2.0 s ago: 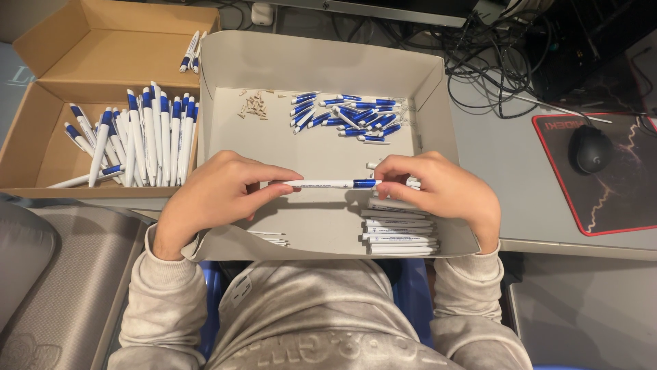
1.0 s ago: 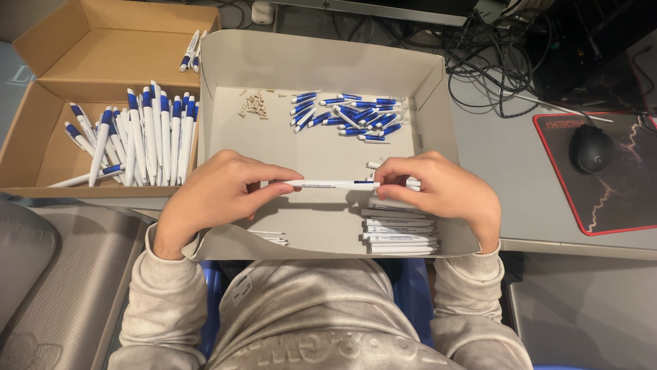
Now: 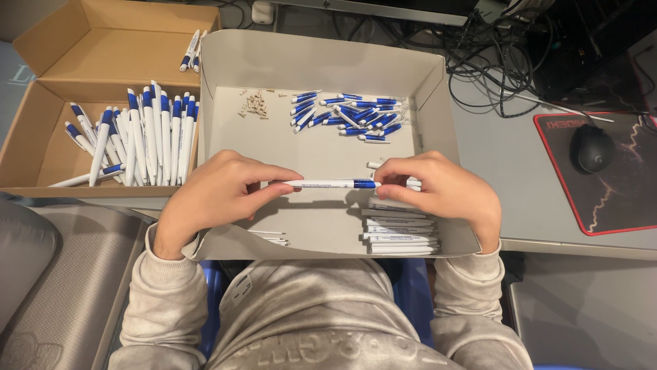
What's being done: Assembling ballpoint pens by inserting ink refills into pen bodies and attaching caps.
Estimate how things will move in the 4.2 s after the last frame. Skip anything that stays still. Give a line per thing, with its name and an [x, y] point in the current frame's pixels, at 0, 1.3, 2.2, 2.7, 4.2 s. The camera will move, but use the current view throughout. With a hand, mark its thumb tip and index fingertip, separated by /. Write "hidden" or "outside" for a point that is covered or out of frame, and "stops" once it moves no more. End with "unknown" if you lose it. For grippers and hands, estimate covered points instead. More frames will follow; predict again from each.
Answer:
right hand: [380, 186]/[375, 188] [379, 185]/[375, 191] [380, 185]/[375, 191] [380, 189]/[373, 195] [377, 207]/[366, 200]

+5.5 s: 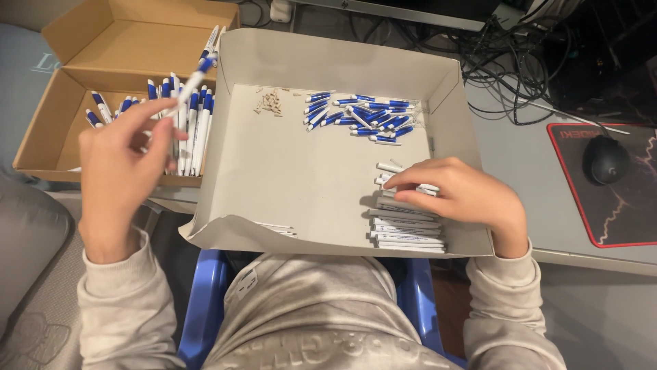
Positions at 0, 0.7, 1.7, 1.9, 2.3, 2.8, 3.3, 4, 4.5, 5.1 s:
white pen with blue grip: [188, 90] [189, 125] stops
thin white ink refill: hidden hidden hidden hidden [287, 215] [302, 187] [300, 190] [302, 187] [307, 186] [313, 191]
small metal spring: hidden hidden hidden hidden hidden hidden hidden hidden [349, 167] [337, 178]
left hand: [167, 120]/[180, 111] [194, 152]/[189, 129] [264, 234]/[268, 229] [260, 229]/[263, 229] [270, 215]/[268, 218] [297, 187]/[298, 194] [301, 189]/[304, 192] [303, 188]/[304, 191] [305, 186]/[307, 186] [307, 191]/[311, 191]
right hand: [399, 197]/[388, 191] [406, 192]/[401, 186] [394, 196]/[389, 189] [395, 196]/[389, 188] [403, 188]/[396, 183] [416, 144]/[406, 143] [395, 165]/[398, 164] [404, 154]/[399, 150] [362, 167]/[346, 167] [351, 176]/[335, 179]

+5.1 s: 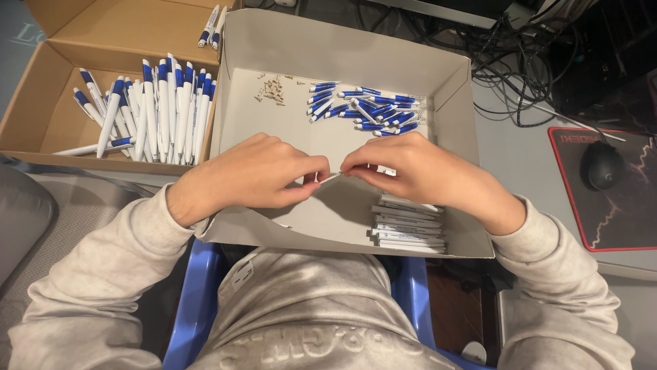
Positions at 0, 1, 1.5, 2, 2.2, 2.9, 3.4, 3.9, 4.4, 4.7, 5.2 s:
white pen barrel: [409, 170] [409, 170] [409, 170] [409, 170] [409, 170] [409, 170] [409, 170] [409, 170] [404, 171] [403, 152] [383, 179]
left hand: [309, 184]/[314, 183] [318, 185]/[313, 189] [321, 184]/[311, 187] [323, 185]/[312, 187] [324, 186]/[312, 188] [323, 185]/[312, 189] [320, 183]/[311, 188] [316, 187]/[310, 192] stops
right hand: [357, 170]/[341, 172] [356, 178]/[347, 176] [355, 178]/[350, 175] [353, 175]/[353, 176] [353, 173]/[355, 176] [347, 173]/[362, 187] [381, 163]/[379, 160] [396, 164]/[397, 164] [395, 169]/[393, 169] [396, 161]/[394, 159] [375, 182]/[372, 180]

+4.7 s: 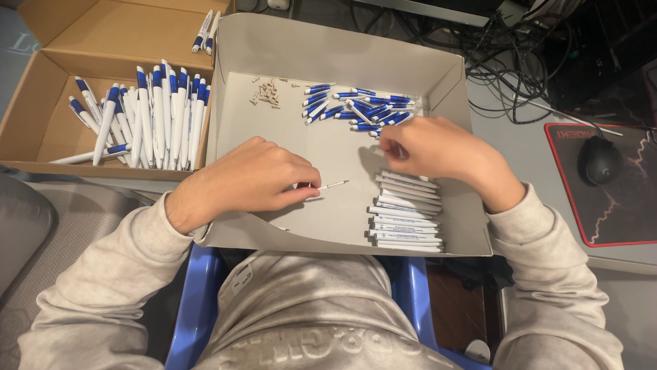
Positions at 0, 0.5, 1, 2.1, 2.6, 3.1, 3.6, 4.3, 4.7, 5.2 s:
white pen barrel: [398, 152] [379, 179] [378, 179] [359, 178] [362, 184] stops
small beige plunger piece: hidden hidden hidden hidden hidden hidden [291, 90] [366, 169] stops
left hand: [312, 188]/[307, 193] [313, 189]/[306, 194] [313, 189]/[307, 195] [316, 155]/[325, 133] [270, 89]/[268, 91] [268, 97]/[273, 108] [289, 96]/[290, 95] [363, 164]/[368, 166] [359, 164]/[364, 169] [361, 169]/[363, 173]
right hand: [392, 161]/[390, 159] [371, 183]/[368, 180] [370, 182]/[367, 180] [366, 178]/[358, 173] [363, 180]/[358, 173] [365, 186]/[362, 182] [366, 184]/[361, 180] [365, 185]/[364, 182] stops

